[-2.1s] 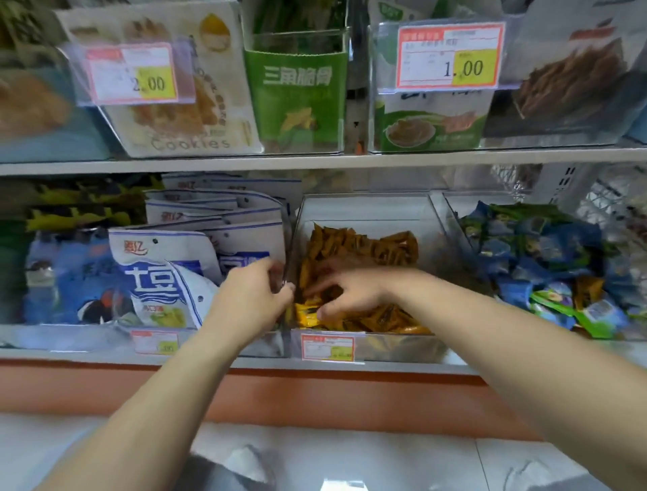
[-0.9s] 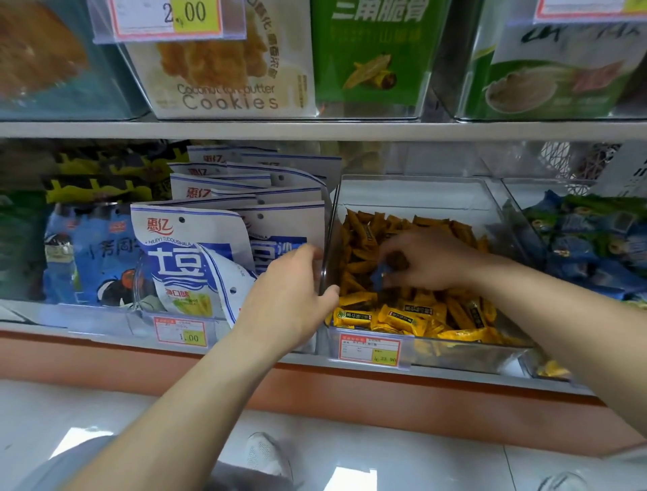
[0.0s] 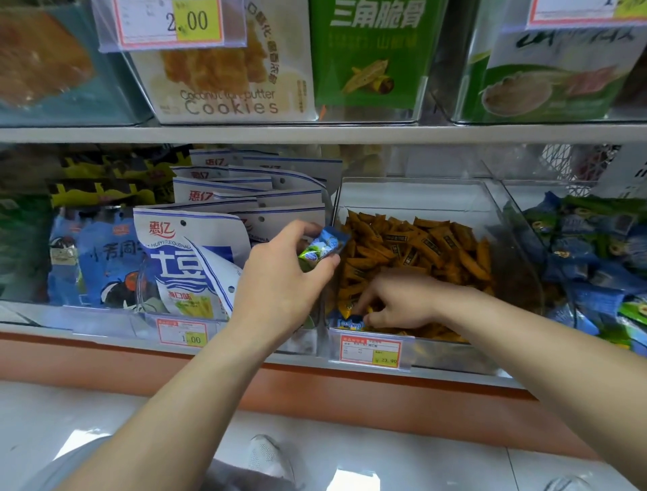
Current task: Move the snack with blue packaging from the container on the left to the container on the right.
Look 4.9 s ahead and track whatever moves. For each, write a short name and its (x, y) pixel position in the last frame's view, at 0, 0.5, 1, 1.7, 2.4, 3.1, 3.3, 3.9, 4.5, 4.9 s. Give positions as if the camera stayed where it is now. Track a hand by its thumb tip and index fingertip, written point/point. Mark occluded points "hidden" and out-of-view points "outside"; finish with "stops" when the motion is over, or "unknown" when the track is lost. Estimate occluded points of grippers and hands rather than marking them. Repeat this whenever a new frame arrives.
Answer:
small blue snack packet: (321, 246) (324, 247) (327, 243) (569, 284) hidden hidden hidden hidden hidden hidden
small blue snack packet: (350, 323) (360, 297) (372, 266) (580, 259) hidden hidden hidden hidden hidden hidden
small blue snack packet: hidden hidden hidden hidden hidden (362, 309) (362, 309) (354, 320) (524, 242) hidden
left hand: (338, 254)/(323, 229) (339, 254)/(324, 232) (341, 249)/(326, 227) (546, 275)/(538, 250) (354, 269)/(345, 248) (332, 284)/(321, 264) (332, 284)/(321, 264) (330, 283)/(321, 266) (429, 275)/(424, 263) (499, 263)/(487, 243)
right hand: (361, 319)/(350, 311) (364, 316)/(352, 321) (368, 275)/(377, 256) (545, 253)/(527, 252) (517, 235)/(520, 204) (379, 302)/(366, 296) (379, 297)/(359, 294) (349, 323)/(357, 309) (528, 231)/(537, 204) (608, 213)/(600, 205)

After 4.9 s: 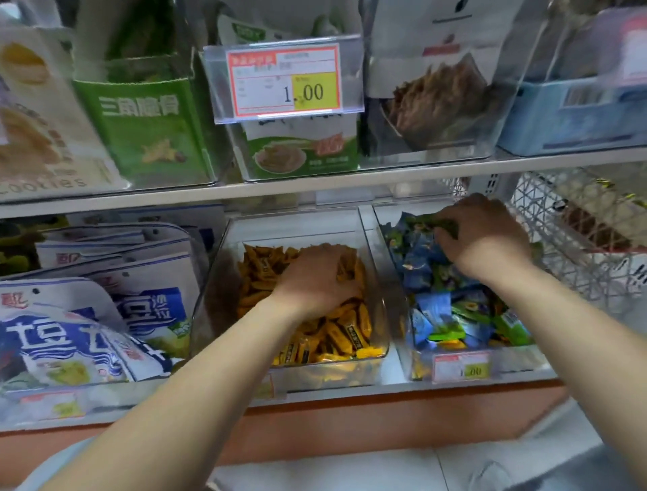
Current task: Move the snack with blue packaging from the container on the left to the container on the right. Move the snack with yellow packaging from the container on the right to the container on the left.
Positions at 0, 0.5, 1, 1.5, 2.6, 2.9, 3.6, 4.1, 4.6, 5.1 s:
bunch of yellow snack packets: hidden hidden hidden hidden (529, 296) (529, 296) (528, 292) (560, 264) (559, 252) (527, 232)
left hand: (359, 282)/(353, 265) (296, 312)/(306, 290) (355, 318)/(356, 277) (292, 306)/(297, 282) (478, 294)/(480, 270) (468, 288)/(484, 273) (492, 313)/(497, 279) (517, 275)/(518, 256) (524, 252)/(510, 233) (500, 231)/(489, 220)
right hand: (437, 228)/(435, 221) (365, 277)/(366, 238) (367, 276)/(366, 237) (366, 277)/(365, 240) (511, 313)/(504, 293) (534, 316)/(514, 269) (497, 307)/(506, 285) (540, 277)/(541, 241) (545, 260)/(548, 234) (509, 251)/(507, 231)

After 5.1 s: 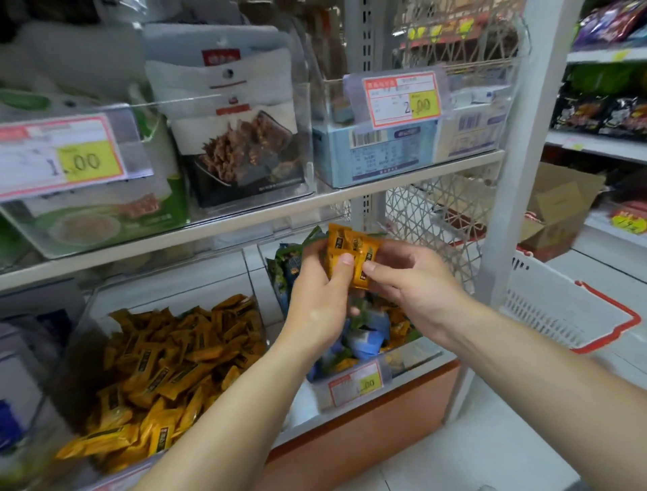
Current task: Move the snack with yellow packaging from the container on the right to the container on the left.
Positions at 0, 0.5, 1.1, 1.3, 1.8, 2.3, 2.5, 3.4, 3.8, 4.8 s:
bunch of yellow snack packets: (351, 254) (173, 329) hidden hidden hidden hidden hidden hidden hidden hidden
small yellow snack packet: (344, 364) hidden hidden hidden (345, 360) (349, 298) (338, 294) (342, 323) (339, 315) (186, 311)
small yellow snack packet: hidden hidden hidden (396, 337) (390, 337) (359, 276) (356, 273) (351, 353) (353, 344) hidden
small yellow snack packet: hidden hidden hidden hidden hidden hidden hidden hidden (404, 284) (212, 315)
left hand: (350, 252)/(344, 243) (214, 330)/(201, 303) (373, 346)/(377, 334) (366, 345)/(362, 342) (344, 344)/(351, 344) (318, 284)/(340, 284) (333, 269)/(335, 275) (371, 333)/(359, 318) (368, 323)/(357, 311) (199, 317)/(201, 297)
right hand: (362, 268)/(357, 251) (271, 306)/(267, 285) (391, 300)/(379, 291) (402, 330)/(390, 329) (391, 322)/(392, 319) (375, 280)/(375, 273) (362, 296)/(366, 266) (390, 326)/(386, 295) (398, 297)/(398, 273) (209, 310)/(215, 285)

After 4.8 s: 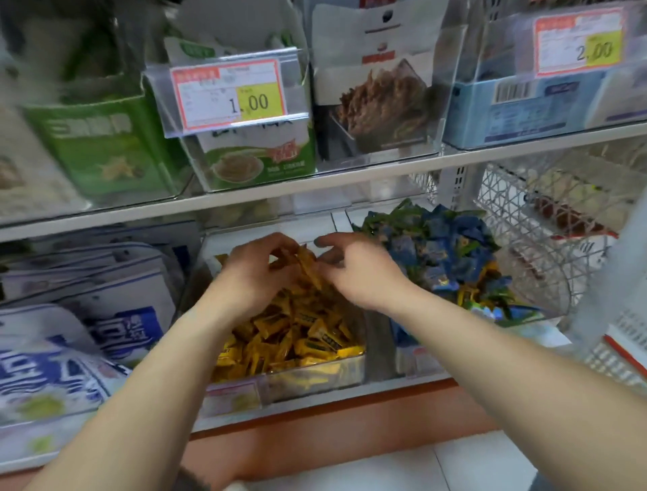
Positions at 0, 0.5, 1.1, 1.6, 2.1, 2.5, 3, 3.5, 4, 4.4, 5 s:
small yellow snack packet: hidden hidden hidden (490, 259) (440, 277) (445, 254) (443, 233) (417, 250) (409, 255) (404, 258) (408, 266)
small yellow snack packet: hidden hidden hidden hidden hidden (496, 269) (445, 267) hidden hidden hidden hidden
left hand: (299, 267)/(303, 249) (426, 304)/(427, 294) (479, 313)/(466, 313) (496, 276)/(493, 243) (445, 285)/(437, 259) (453, 262)/(445, 249) (449, 241)/(462, 228) (423, 258)/(425, 224) (414, 262)/(415, 228) (408, 264)/(409, 231) (412, 274)/(415, 244)
right hand: (309, 262)/(312, 241) (454, 261)/(451, 260) (460, 295)/(458, 277) (497, 245)/(504, 237) (475, 306)/(464, 300) (511, 254)/(499, 255) (453, 266)/(445, 236) (443, 289)/(465, 285) (429, 292)/(453, 265) (436, 299)/(446, 277) (451, 295)/(452, 274)

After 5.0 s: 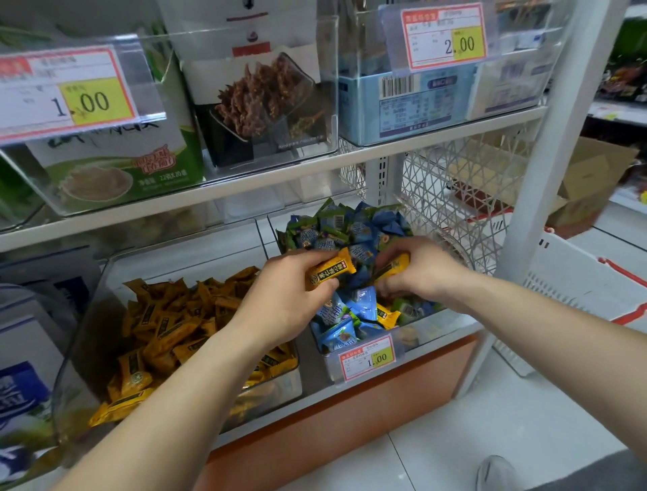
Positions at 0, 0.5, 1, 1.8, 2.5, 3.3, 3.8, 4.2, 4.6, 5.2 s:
small yellow snack packet: (332, 268) (332, 270) (325, 254) (199, 258) hidden hidden hidden hidden hidden hidden
pair of yellow snack packets: (393, 267) (387, 298) (404, 246) hidden hidden hidden hidden hidden hidden hidden
pair of yellow snack packets: hidden hidden hidden hidden hidden (390, 274) (403, 262) (407, 260) (409, 236) (354, 254)
small yellow snack packet: hidden hidden hidden hidden hidden hidden (371, 306) (375, 315) (375, 277) (314, 234)
left hand: (336, 275)/(337, 244) (337, 277)/(337, 245) (336, 259)/(329, 231) (210, 261)/(213, 255) (374, 288)/(374, 273) (364, 312)/(356, 290) (379, 319)/(381, 296) (374, 323)/(380, 313) (385, 284)/(387, 272) (336, 224)/(324, 213)
right hand: (379, 290)/(378, 269) (373, 330)/(373, 299) (395, 254)/(396, 242) (208, 287)/(209, 266) (398, 265)/(395, 260) (387, 271)/(395, 265) (401, 258)/(411, 258) (406, 258)/(418, 259) (411, 236)/(425, 242) (336, 229)/(338, 228)

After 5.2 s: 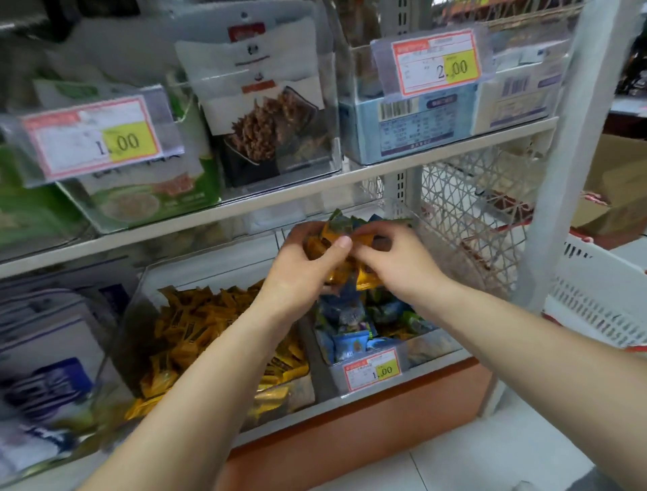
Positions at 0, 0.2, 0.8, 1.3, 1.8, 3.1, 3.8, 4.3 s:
pair of yellow snack packets: (362, 265) (293, 283) hidden hidden hidden hidden hidden hidden
small yellow snack packet: (323, 246) (247, 257) hidden hidden hidden hidden hidden hidden
bunch of yellow snack packets: hidden hidden hidden (411, 334) (413, 329) (424, 322) (389, 290) (393, 286)
left hand: (344, 237)/(333, 226) (267, 251)/(255, 242) (334, 299)/(340, 294) (434, 362)/(415, 317) (429, 364)/(423, 306) (457, 343)/(433, 327) (407, 263)/(398, 260) (398, 292)/(400, 268)
right hand: (345, 241)/(346, 240) (272, 265)/(271, 261) (374, 270)/(373, 269) (429, 307)/(412, 300) (431, 305)/(418, 287) (429, 282)/(422, 272) (415, 270)/(404, 242) (398, 304)/(390, 259)

